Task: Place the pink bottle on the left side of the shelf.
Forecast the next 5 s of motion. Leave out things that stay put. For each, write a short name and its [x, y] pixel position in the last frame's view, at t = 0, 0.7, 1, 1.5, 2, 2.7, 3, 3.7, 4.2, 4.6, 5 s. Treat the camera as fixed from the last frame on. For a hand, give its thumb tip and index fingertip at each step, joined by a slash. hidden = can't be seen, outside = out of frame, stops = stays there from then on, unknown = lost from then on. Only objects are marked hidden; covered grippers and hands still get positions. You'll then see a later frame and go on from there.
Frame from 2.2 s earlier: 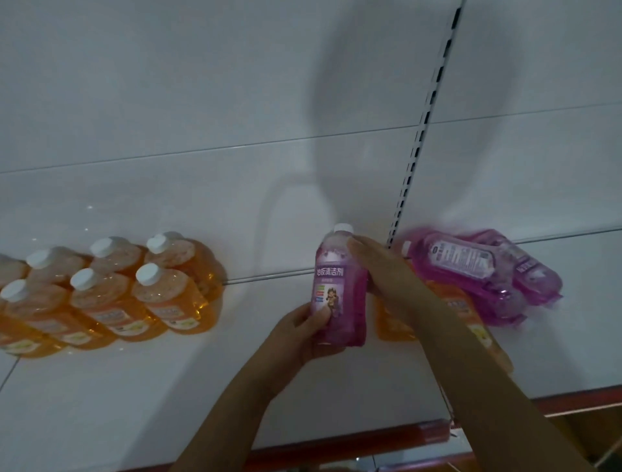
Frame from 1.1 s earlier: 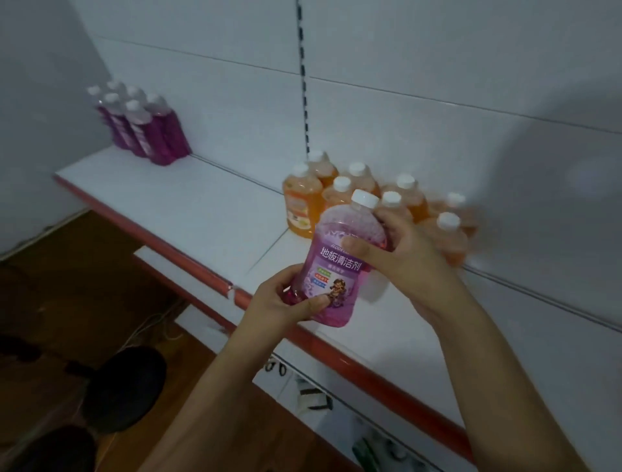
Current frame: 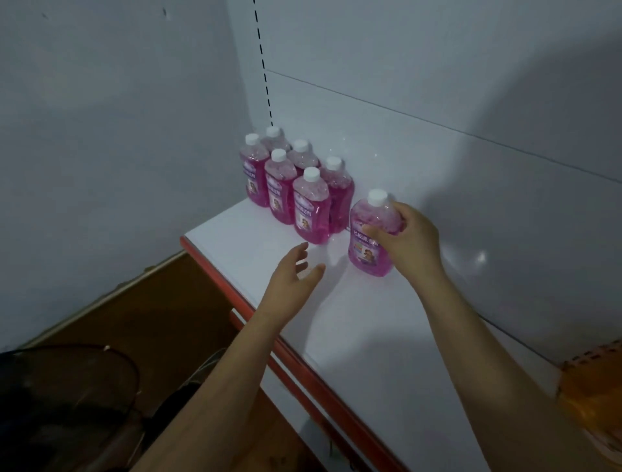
pink cleaner bottle: [374, 235] [370, 221] [366, 218] [359, 210] stops
left hand: [322, 262]/[307, 240] [316, 248]/[301, 215] [316, 254]/[306, 220] [435, 348]/[442, 307] unknown
right hand: [361, 228]/[377, 210] [363, 240]/[373, 242] [359, 236]/[369, 243] [484, 240]/[519, 225] unknown

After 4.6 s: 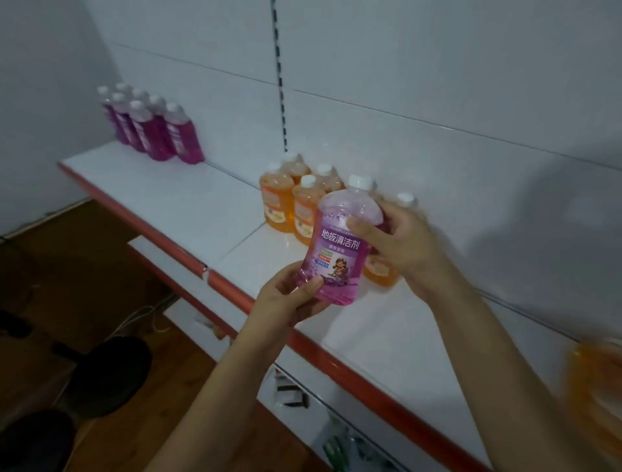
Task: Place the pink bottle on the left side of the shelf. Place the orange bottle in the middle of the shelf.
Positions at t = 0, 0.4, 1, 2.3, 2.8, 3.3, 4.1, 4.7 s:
pink cleaner bottle: [342, 241] [189, 205] [159, 151] [166, 145] stops
orange cleaner bottle: [595, 399] [595, 399] [595, 399] [595, 399] [595, 399] [595, 399] [611, 379] [572, 365]
left hand: [321, 279]/[320, 265] [173, 235]/[178, 224] [147, 166]/[149, 167] [195, 176]/[208, 171] [309, 382]/[349, 362] outside/[575, 452] outside [560, 353]/[594, 371]
right hand: [348, 219]/[349, 207] [177, 176]/[191, 178] [141, 132]/[155, 132] [187, 115]/[212, 112] [404, 318]/[479, 319] outside outside outside/[616, 339]

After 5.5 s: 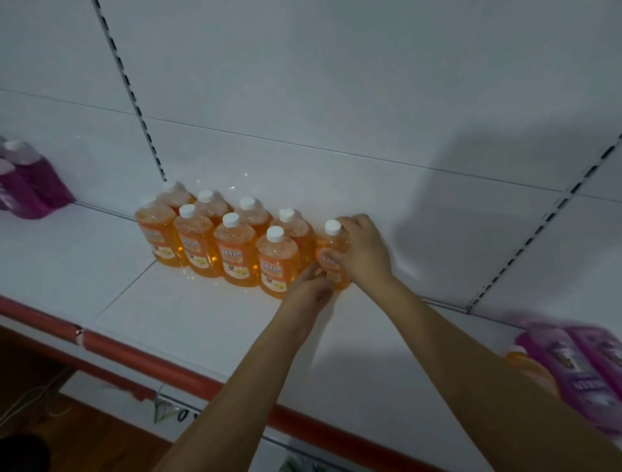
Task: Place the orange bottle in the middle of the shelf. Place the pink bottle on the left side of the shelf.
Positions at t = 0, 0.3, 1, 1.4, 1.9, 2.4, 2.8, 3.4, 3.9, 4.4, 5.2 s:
orange cleaner bottle: [533, 370] [533, 370] [533, 370] [537, 410] [475, 368] [358, 306] [323, 276] stops
pink cleaner bottle: [573, 368] [573, 368] [573, 368] [573, 368] [573, 368] [573, 368] [573, 368] [573, 368] [573, 368] [534, 353] [517, 349]
left hand: [336, 287]/[342, 264] [351, 291]/[340, 249] [485, 414]/[479, 387] [536, 432]/[533, 442] [467, 381]/[449, 363] [341, 320]/[335, 302] [324, 311]/[323, 290] [388, 340]/[388, 325] [538, 410]/[542, 400] [543, 357]/[546, 368] [514, 360]/[502, 353]
right hand: [324, 253]/[335, 226] [331, 249]/[339, 219] [548, 342]/[545, 332] [540, 388]/[558, 386] [480, 349]/[484, 352] [358, 293]/[363, 277] [320, 274]/[330, 253] [388, 266]/[400, 254] [612, 392]/outside [557, 389]/[574, 399] [621, 344]/[594, 339]

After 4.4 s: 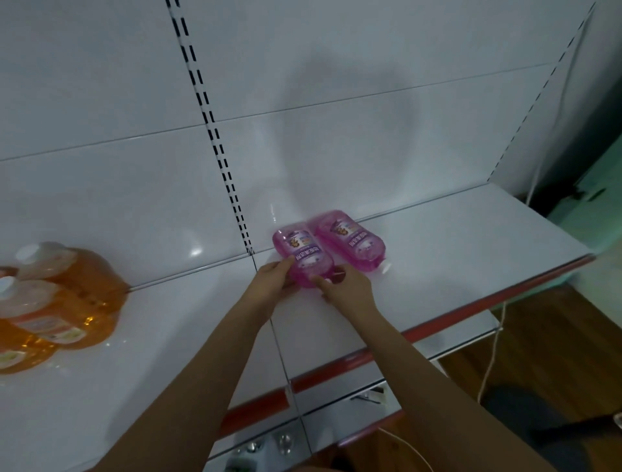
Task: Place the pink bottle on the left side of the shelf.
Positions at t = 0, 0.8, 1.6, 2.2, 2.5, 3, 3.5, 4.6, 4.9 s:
pink cleaner bottle: [304, 256] [276, 264] outside outside outside outside outside hidden hidden
left hand: [294, 259]/[303, 265] [254, 281]/[261, 276] outside outside outside outside outside outside outside
right hand: [309, 277]/[328, 275] [302, 225]/[301, 229] unknown

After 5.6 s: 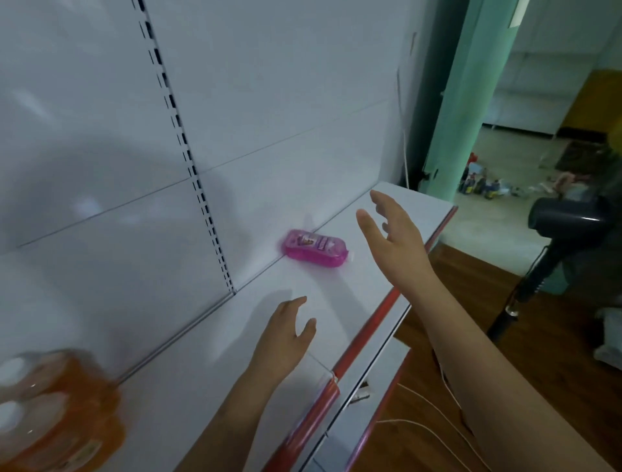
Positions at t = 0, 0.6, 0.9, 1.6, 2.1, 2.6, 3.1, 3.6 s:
pink cleaner bottle: [317, 248] [314, 244] [317, 244] [294, 257] outside hidden hidden hidden
left hand: [313, 317]/[306, 295] [295, 245]/[292, 243] [299, 230]/[299, 236] [274, 276]/[273, 277] outside unknown
right hand: [360, 208]/[370, 188] [321, 257]/[331, 235] [325, 264]/[327, 239] [313, 234]/[299, 242] outside/[12, 467] unknown

